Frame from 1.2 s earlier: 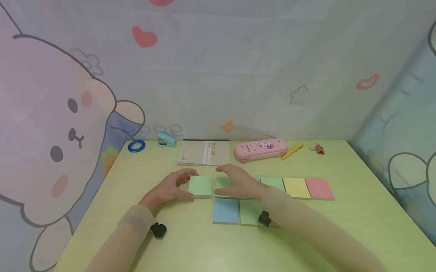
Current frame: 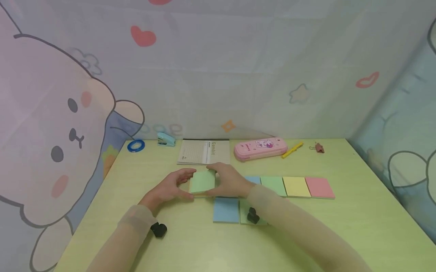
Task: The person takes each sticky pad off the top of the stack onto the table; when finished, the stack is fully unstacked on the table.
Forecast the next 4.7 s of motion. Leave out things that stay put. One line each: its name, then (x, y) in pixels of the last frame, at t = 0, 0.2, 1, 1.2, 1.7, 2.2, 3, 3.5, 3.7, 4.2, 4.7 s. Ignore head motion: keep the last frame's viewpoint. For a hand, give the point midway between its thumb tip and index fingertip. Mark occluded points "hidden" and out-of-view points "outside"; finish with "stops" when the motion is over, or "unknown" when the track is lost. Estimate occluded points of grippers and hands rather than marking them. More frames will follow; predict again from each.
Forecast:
green sticky pad: (202, 181) (214, 179) (290, 197) (302, 201) (313, 213) (311, 215) (308, 212) stops
right hand: (206, 177) (216, 175) (286, 193) (298, 197) (309, 212) (311, 210) (305, 206) (305, 206) (305, 206) (305, 206) (271, 180)

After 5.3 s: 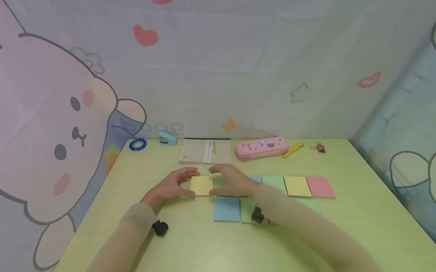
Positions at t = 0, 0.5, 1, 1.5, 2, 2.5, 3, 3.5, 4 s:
yellow sticky pad: (202, 185) (202, 185) (199, 182) (215, 175) (264, 183) (312, 194) (335, 207) (342, 213) hidden
right hand: (209, 178) (203, 182) (199, 179) (216, 172) (261, 180) (304, 190) (328, 202) (334, 209) unknown

